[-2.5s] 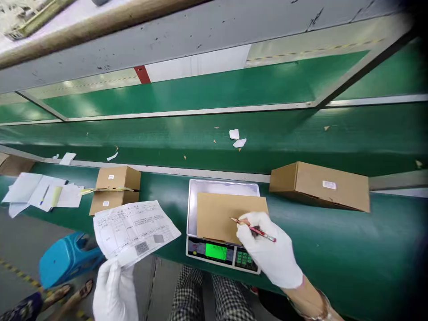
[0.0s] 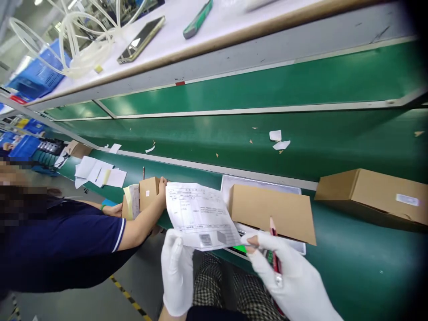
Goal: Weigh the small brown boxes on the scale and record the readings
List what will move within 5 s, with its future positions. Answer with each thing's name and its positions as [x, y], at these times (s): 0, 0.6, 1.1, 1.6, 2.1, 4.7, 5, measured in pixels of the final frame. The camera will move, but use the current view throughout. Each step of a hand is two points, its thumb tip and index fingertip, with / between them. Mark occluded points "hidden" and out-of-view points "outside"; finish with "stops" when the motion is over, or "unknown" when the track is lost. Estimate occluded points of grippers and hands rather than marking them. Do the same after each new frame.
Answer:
printed paper record form: [199, 215] [177, 233] [164, 252] [166, 223] [162, 217] hidden [158, 205]
red pencil: [275, 251] [228, 266] [229, 268] [285, 261] [294, 211] [182, 169] [189, 220]
small brown cardboard box: [272, 212] [272, 212] [272, 212] [272, 212] [262, 206] [184, 178] [189, 179]
right hand: [251, 246]/[251, 237] [204, 265]/[207, 258] [210, 266]/[208, 268] [254, 252]/[254, 255] [277, 207]/[283, 213] [175, 186]/[178, 174] [182, 216]/[187, 216]

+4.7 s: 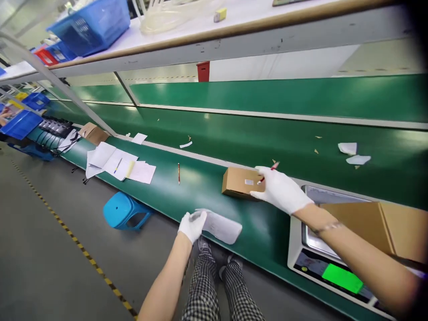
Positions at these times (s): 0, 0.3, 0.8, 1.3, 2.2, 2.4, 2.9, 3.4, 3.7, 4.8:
red pencil: [270, 171] [295, 244] [228, 231] [219, 229] [220, 229] [220, 229] [221, 230] stops
right hand: [255, 192]/[257, 177] [287, 237]/[278, 236] [224, 230]/[224, 229] [216, 226]/[218, 227] [218, 226]/[218, 227] stops

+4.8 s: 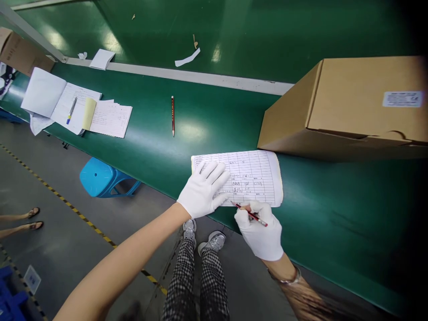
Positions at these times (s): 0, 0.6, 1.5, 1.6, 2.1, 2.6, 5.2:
printed paper record form: [238, 178] [238, 179] [238, 179] [237, 178] [237, 177] [237, 178] [108, 127]
small brown cardboard box: [354, 108] [354, 108] [354, 108] [354, 108] [354, 108] [354, 108] [331, 105]
left hand: [229, 197]/[229, 174] [230, 196]/[229, 174] [225, 197]/[238, 188] [225, 196]/[238, 188] [225, 197]/[238, 189] [225, 196]/[238, 188] [382, 199]/outside
right hand: [244, 208]/[245, 207] [245, 208]/[245, 209] [251, 208]/[251, 209] stops

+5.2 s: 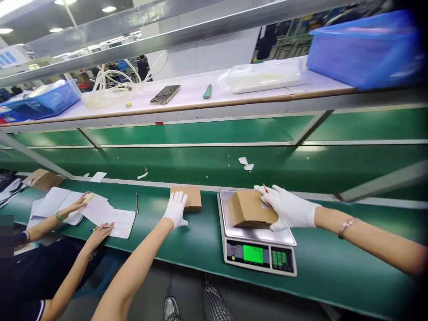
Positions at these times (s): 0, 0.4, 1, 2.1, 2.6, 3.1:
red pencil: [266, 190] [269, 191] [197, 175] [171, 202] [141, 303] outside
small brown cardboard box: [187, 198] [186, 200] [164, 232] stops
small brown cardboard box: [253, 210] [254, 210] [188, 192] [169, 206] stops
left hand: [187, 225]/[186, 196] [190, 211]/[193, 187] [160, 243]/[171, 217] [139, 287]/[149, 285] unknown
right hand: [272, 224]/[267, 206] [267, 217]/[268, 207] [193, 200]/[194, 186] [165, 206]/[169, 204] [132, 313]/[137, 310] outside

